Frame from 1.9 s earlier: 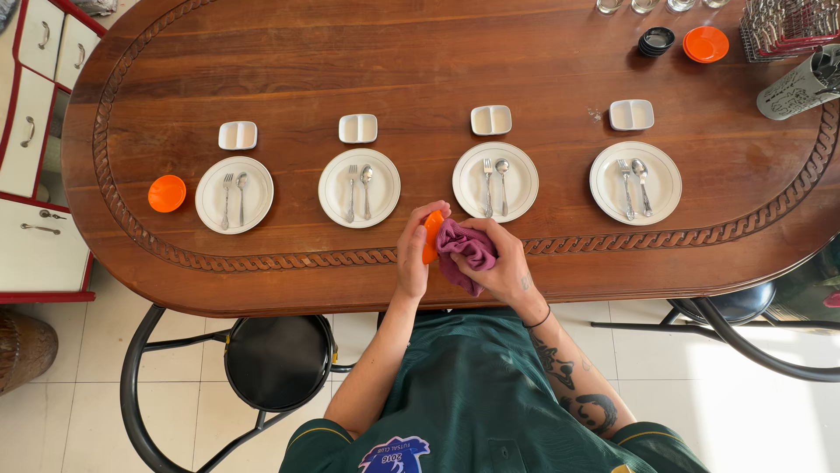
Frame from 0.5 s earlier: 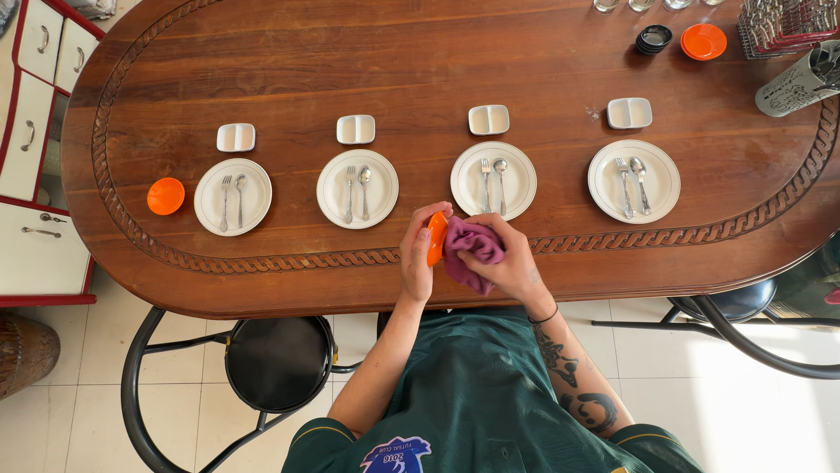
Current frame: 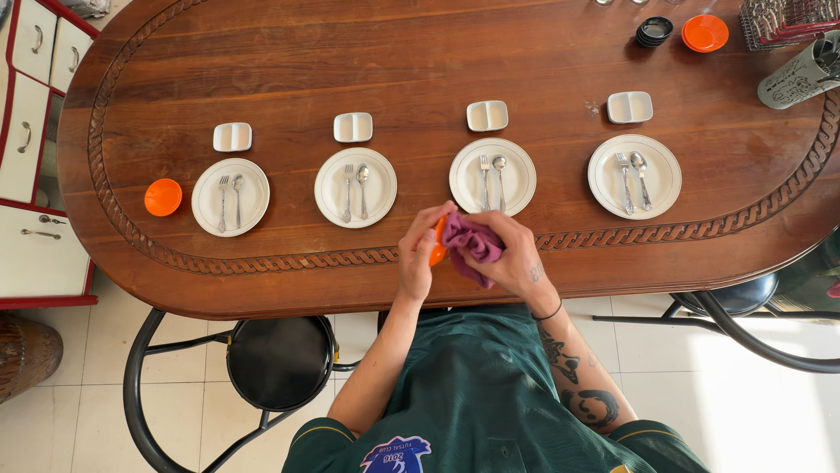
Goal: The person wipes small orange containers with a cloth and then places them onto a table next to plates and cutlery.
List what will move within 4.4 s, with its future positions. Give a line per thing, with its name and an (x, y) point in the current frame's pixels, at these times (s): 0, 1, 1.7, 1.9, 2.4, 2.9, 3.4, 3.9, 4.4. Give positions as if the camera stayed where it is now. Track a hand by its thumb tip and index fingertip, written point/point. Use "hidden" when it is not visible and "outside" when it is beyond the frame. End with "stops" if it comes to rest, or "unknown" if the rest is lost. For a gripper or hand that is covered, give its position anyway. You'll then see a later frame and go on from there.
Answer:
small orange bowl: (438, 242) (423, 233) (449, 232) (449, 220) (450, 226) (450, 222) (451, 215) (449, 213) (444, 215)
purple cloth: (471, 244) (459, 256) (488, 226) (463, 248) (473, 245) (476, 236) (482, 228) (475, 228) (461, 245)
left hand: (432, 229)/(450, 207) (405, 223)/(429, 200) (436, 240)/(438, 218) (437, 237)/(439, 205) (451, 249)/(447, 208) (452, 243)/(448, 205) (441, 227)/(448, 192) (443, 226)/(445, 191) (439, 233)/(441, 205)
right hand: (463, 253)/(467, 218) (455, 262)/(449, 232) (472, 226)/(514, 200) (455, 249)/(465, 221) (467, 242)/(468, 211) (469, 238)/(473, 208) (474, 233)/(486, 203) (472, 235)/(473, 203) (455, 246)/(451, 214)

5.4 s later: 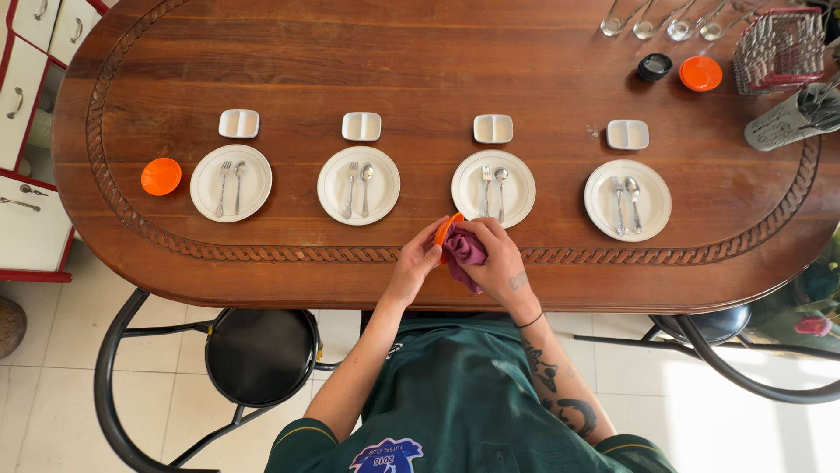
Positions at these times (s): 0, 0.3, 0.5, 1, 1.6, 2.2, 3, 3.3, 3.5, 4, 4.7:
purple cloth: (463, 254) (462, 265) (465, 253) (460, 259) (469, 253) (465, 254) (466, 265) (469, 263) (474, 248) (480, 229) (476, 232)
right hand: (457, 255)/(460, 223) (452, 268)/(450, 237) (459, 255)/(462, 223) (455, 263)/(456, 231) (460, 248)/(465, 222) (460, 256)/(462, 227) (459, 268)/(454, 239) (462, 265)/(458, 237) (468, 252)/(466, 223) (474, 234)/(476, 203) (471, 235)/(472, 206)

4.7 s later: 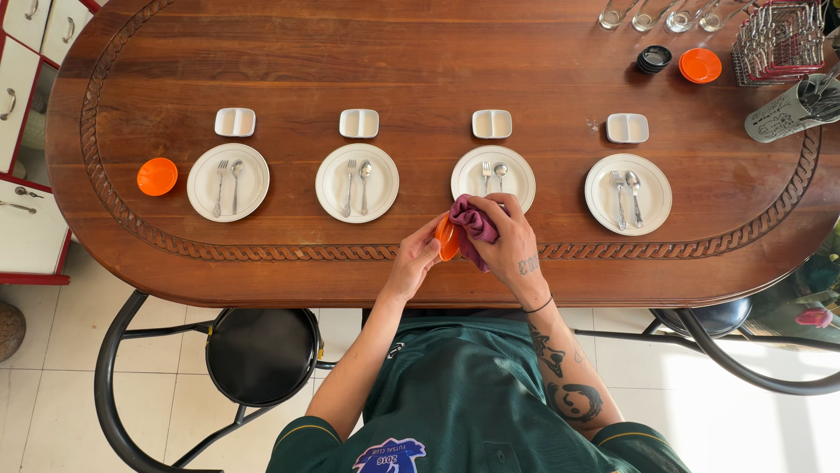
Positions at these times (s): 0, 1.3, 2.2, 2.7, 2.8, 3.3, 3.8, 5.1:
purple cloth: (474, 226) (465, 237) (470, 253) (473, 258) (475, 253) (479, 247) (482, 252) (485, 260)
left hand: (437, 240)/(449, 214) (438, 239)/(445, 208) (430, 236)/(433, 202) (441, 241)/(443, 207) (441, 244)/(446, 209) (449, 247)/(456, 212) (453, 253)/(458, 219) (452, 253)/(457, 218)
right hand: (468, 229)/(470, 199) (464, 244)/(454, 211) (462, 257)/(459, 230) (458, 256)/(457, 236) (461, 249)/(465, 225) (467, 238)/(473, 222) (472, 249)/(475, 229) (471, 253)/(474, 235)

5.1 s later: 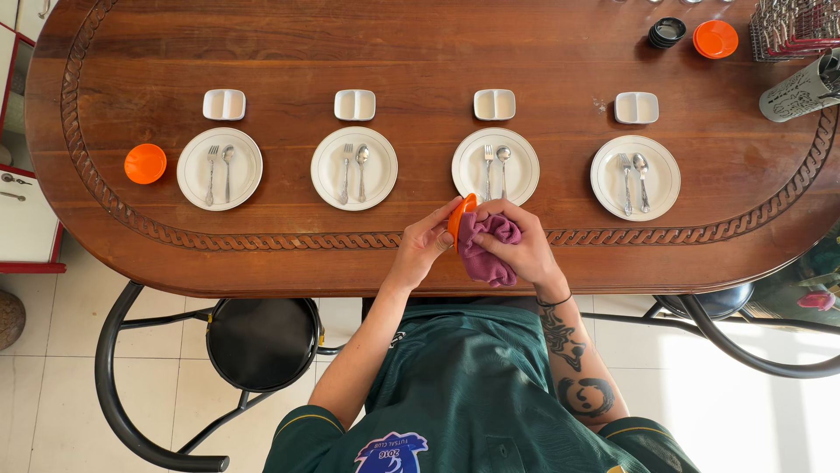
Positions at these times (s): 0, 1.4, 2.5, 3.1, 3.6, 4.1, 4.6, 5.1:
small orange bowl: (461, 219) (458, 225) (456, 226) (460, 227) (456, 219) (456, 241) (453, 221) (452, 207)
purple cloth: (488, 244) (491, 232) (486, 230) (487, 239) (497, 228) (496, 247) (522, 219) (471, 229)
left hand: (455, 237)/(459, 199) (451, 238)/(459, 201) (451, 239)/(456, 202) (455, 240)/(460, 202) (446, 237)/(442, 186) (459, 263)/(453, 229) (441, 228)/(452, 214) (442, 225)/(455, 209)
right hand: (474, 236)/(477, 218) (481, 221)/(487, 206) (476, 225)/(486, 204) (475, 239)/(478, 213) (489, 216)/(498, 198) (489, 241)/(485, 219) (525, 205)/(534, 191) (465, 226)/(473, 203)

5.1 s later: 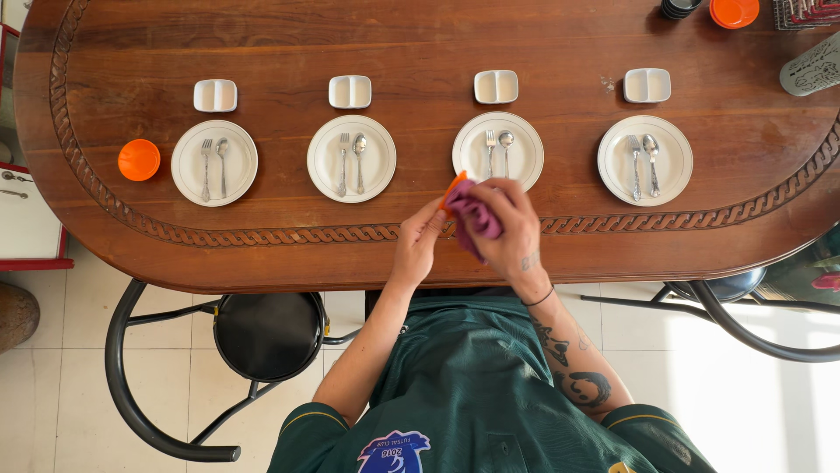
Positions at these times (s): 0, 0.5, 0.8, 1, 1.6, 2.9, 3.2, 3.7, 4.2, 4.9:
small orange bowl: (453, 192) (452, 183) (446, 182) (436, 181) (442, 194) (447, 214) (443, 214) (453, 221) (455, 207) (449, 216)
purple cloth: (472, 215) (465, 225) (462, 218) (458, 228) (478, 230) (470, 237) (470, 224) (475, 223) (463, 243) (467, 228)
left hand: (443, 212)/(456, 194) (441, 207)/(452, 190) (432, 204)/(446, 189) (411, 200)/(428, 183) (412, 202)/(432, 191) (439, 213)/(455, 192) (419, 207)/(446, 186) (433, 212)/(460, 193) stops
right hand: (466, 213)/(474, 189) (466, 229)/(457, 201) (465, 230)/(450, 198) (455, 242)/(445, 210) (470, 220)/(477, 198) (458, 228)/(466, 205) (465, 229)/(465, 204) (468, 230)/(471, 198) (456, 249)/(454, 219) (462, 233)/(456, 207)

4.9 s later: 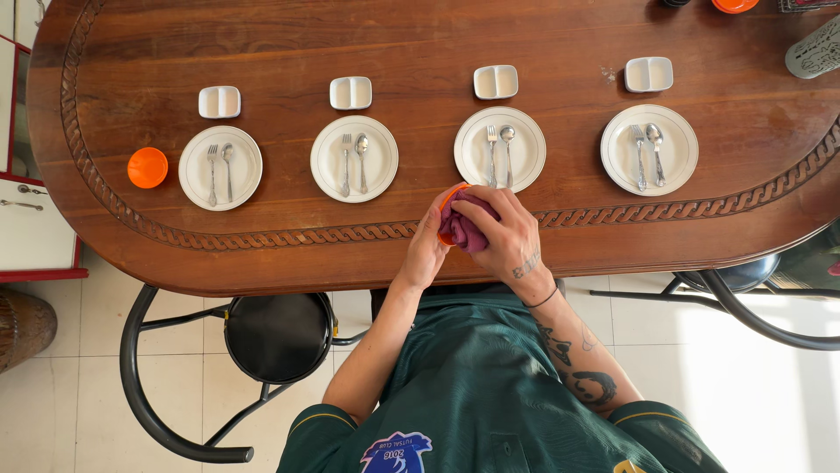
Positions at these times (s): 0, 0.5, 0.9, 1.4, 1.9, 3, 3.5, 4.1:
purple cloth: (467, 223) (463, 247) (470, 221) (476, 216) (479, 213) (467, 226) (474, 218) (474, 218)
right hand: (463, 229)/(455, 203) (458, 245)/(452, 222) (470, 226)/(469, 193) (473, 219)/(475, 189) (474, 205)/(483, 180) (461, 225)/(459, 197) (471, 219)/(473, 189) (469, 221)/(472, 190)

